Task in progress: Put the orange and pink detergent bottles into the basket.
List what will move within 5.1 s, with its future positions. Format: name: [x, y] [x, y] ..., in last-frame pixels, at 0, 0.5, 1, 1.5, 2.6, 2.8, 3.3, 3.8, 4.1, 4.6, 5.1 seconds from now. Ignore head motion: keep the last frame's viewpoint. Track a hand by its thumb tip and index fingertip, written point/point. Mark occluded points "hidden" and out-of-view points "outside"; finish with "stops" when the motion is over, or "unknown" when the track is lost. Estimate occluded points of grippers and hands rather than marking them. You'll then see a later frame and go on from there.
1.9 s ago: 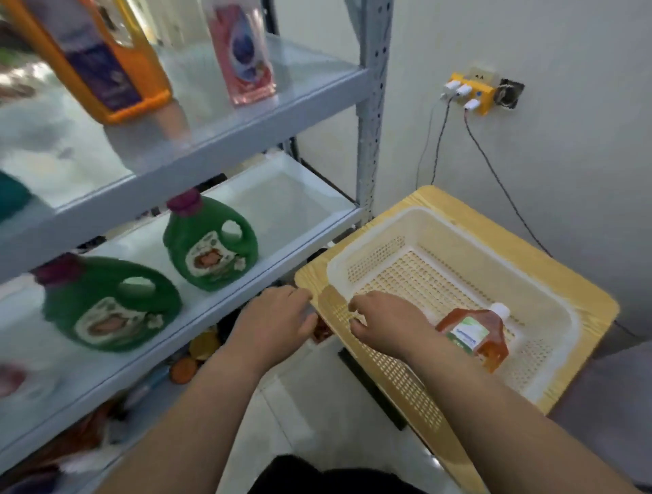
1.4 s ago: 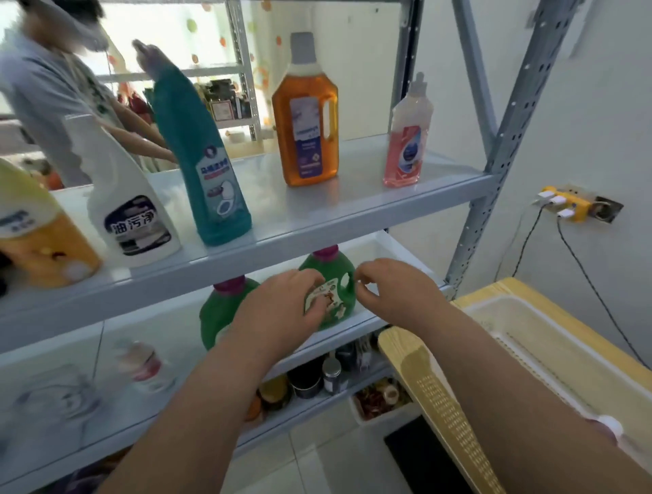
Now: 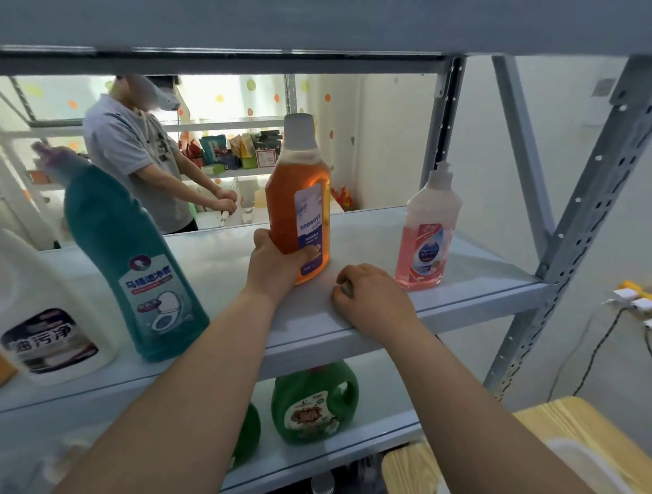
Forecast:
orange detergent bottle with purple label: [300, 209] [284, 273] outside outside outside outside outside outside outside outside outside
left hand: [314, 247]/[279, 234] [302, 331]/[264, 297] outside outside outside outside outside outside outside outside outside
right hand: [336, 283]/[340, 282] [321, 322]/[344, 295] outside outside outside outside outside outside outside outside outside

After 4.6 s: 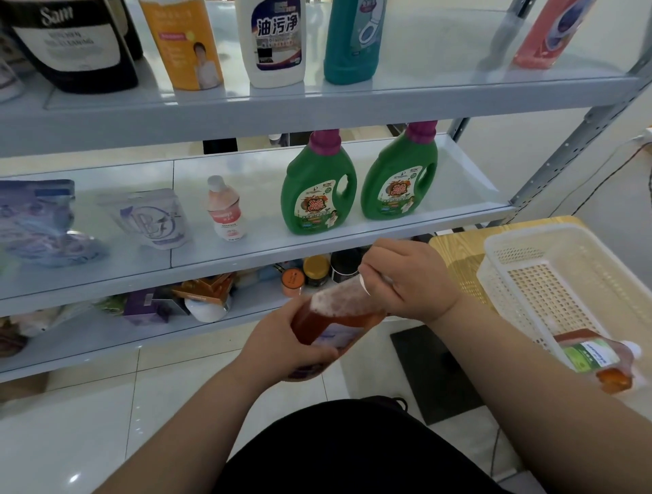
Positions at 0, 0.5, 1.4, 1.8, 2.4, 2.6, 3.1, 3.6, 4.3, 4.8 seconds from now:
orange detergent bottle with purple label: [334, 318] [356, 268] outside outside outside outside [428, 2] stops
pink detergent bottle: [552, 33] [552, 33] [552, 33] [552, 33] [552, 33] [552, 33] [552, 33] [552, 33] [570, 34] [487, 185]
small white bottle cap: hidden hidden outside outside outside outside outside outside outside [552, 91]
left hand: [340, 352]/[325, 304] [368, 272]/[337, 242] [468, 36]/[462, 23] [447, 57]/[433, 61] [450, 68]/[436, 55] [450, 68]/[435, 55] [448, 70]/[436, 63] [555, 45]/[528, 25] [599, 33]/[596, 19] [494, 167]/[507, 187]
right hand: [361, 261]/[369, 271] [397, 215]/[387, 209] outside outside outside outside [481, 72]/[470, 70] [566, 68]/[562, 76] [613, 36]/[579, 48] [525, 159]/[489, 167]

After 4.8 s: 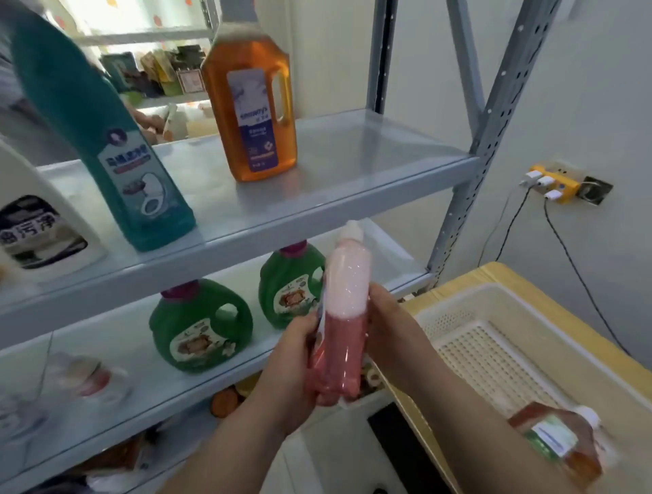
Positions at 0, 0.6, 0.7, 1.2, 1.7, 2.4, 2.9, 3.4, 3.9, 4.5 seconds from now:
pink detergent bottle: [342, 316] [260, 452] [257, 445] [289, 417] [314, 402] [279, 443] [271, 447] [283, 439] [285, 440] [276, 444]
small white bottle cap: [350, 232] [268, 404] [266, 394] [294, 337] [304, 328] [296, 374] [289, 415] [301, 410] [305, 409] [308, 405]
left hand: [328, 312]/[351, 327] outside/[261, 438] outside/[261, 449] [274, 406]/[315, 424] [337, 399]/[317, 389] [296, 471]/[273, 434] [291, 478]/[266, 443] [303, 472]/[278, 436] [304, 471]/[280, 433] [292, 471]/[270, 428]
right hand: [359, 294]/[339, 295] [261, 484]/[276, 385] [264, 457]/[281, 377] [291, 385]/[297, 349] [321, 358]/[322, 344] [294, 375]/[317, 385] [292, 418]/[292, 391] [308, 421]/[290, 388] [316, 417]/[287, 387] [324, 411]/[305, 384]

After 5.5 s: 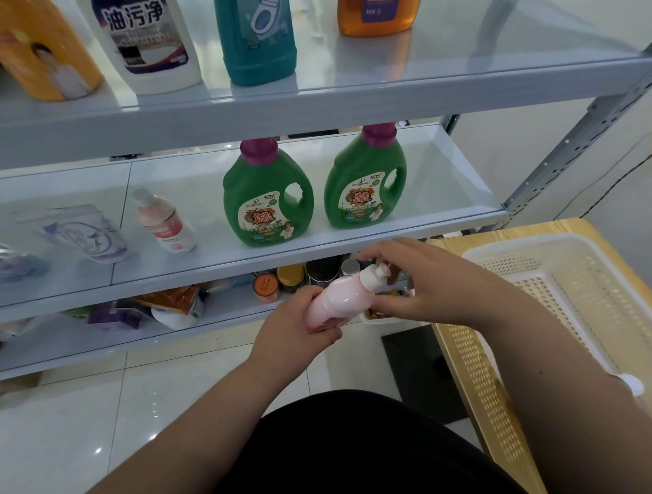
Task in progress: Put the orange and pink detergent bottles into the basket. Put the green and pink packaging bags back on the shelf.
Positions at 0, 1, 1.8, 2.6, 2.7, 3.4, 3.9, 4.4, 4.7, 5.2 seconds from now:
pink detergent bottle: [340, 303] [323, 328] [424, 329] [563, 320] [562, 320] [538, 338] [546, 341] [549, 348] [549, 348] hidden
small white bottle cap: [376, 275] [357, 307] [459, 306] [606, 300] [607, 303] [579, 331] [581, 331] [582, 339] [582, 339] hidden
left hand: [340, 329]/[329, 297] [321, 358]/[314, 318] [413, 365]/[409, 318] [559, 310]/[565, 298] [558, 310]/[565, 299] [532, 336]/[531, 327] [509, 354]/[540, 341] [532, 383]/[511, 354] [397, 412]/[385, 375] outside
right hand: [368, 296]/[361, 266] [344, 317]/[353, 303] [463, 315]/[467, 310] [576, 335]/[582, 325] [575, 336]/[580, 326] [530, 352]/[546, 354] [548, 384]/[563, 368] [564, 392]/[557, 392] [437, 410]/[433, 393] outside

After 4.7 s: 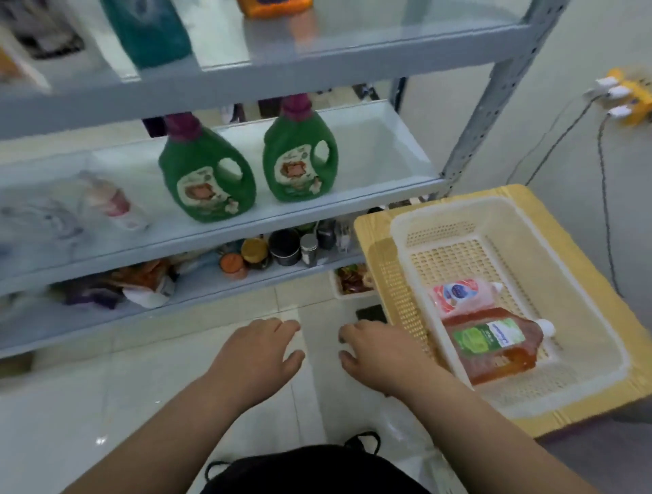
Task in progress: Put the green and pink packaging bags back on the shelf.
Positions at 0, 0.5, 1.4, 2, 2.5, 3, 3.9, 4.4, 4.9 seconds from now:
left hand: [302, 347]/[299, 321] outside outside outside outside outside outside outside outside
right hand: [338, 345]/[342, 333] [17, 463]/[34, 438] outside outside outside outside outside outside outside

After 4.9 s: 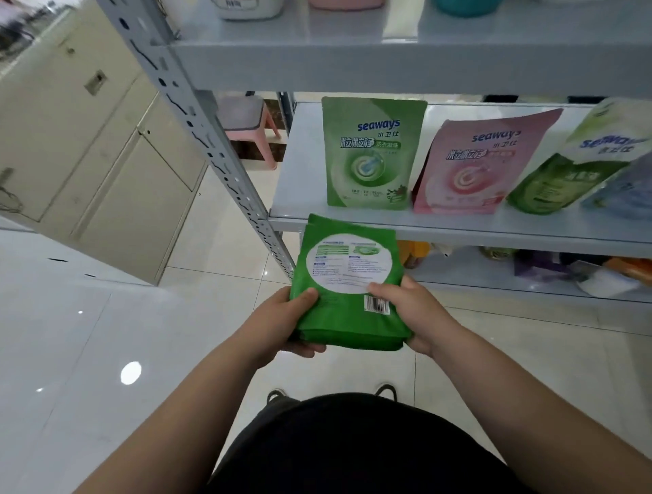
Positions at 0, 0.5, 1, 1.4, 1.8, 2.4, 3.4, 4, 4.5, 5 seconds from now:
green Seaways packaging bag: [348, 283] [298, 257] [241, 247] [212, 275] [193, 298] [376, 324] outside outside outside outside
left hand: [315, 288]/[317, 293] [270, 266]/[278, 280] [216, 277]/[249, 290] [186, 332]/[205, 294] [178, 339]/[198, 307] [330, 349]/[337, 328] outside outside outside outside
right hand: [364, 288]/[366, 273] [319, 265]/[307, 257] [267, 274]/[265, 256] [245, 315]/[248, 283] [223, 342]/[219, 308] [399, 365]/[404, 347] outside outside outside outside

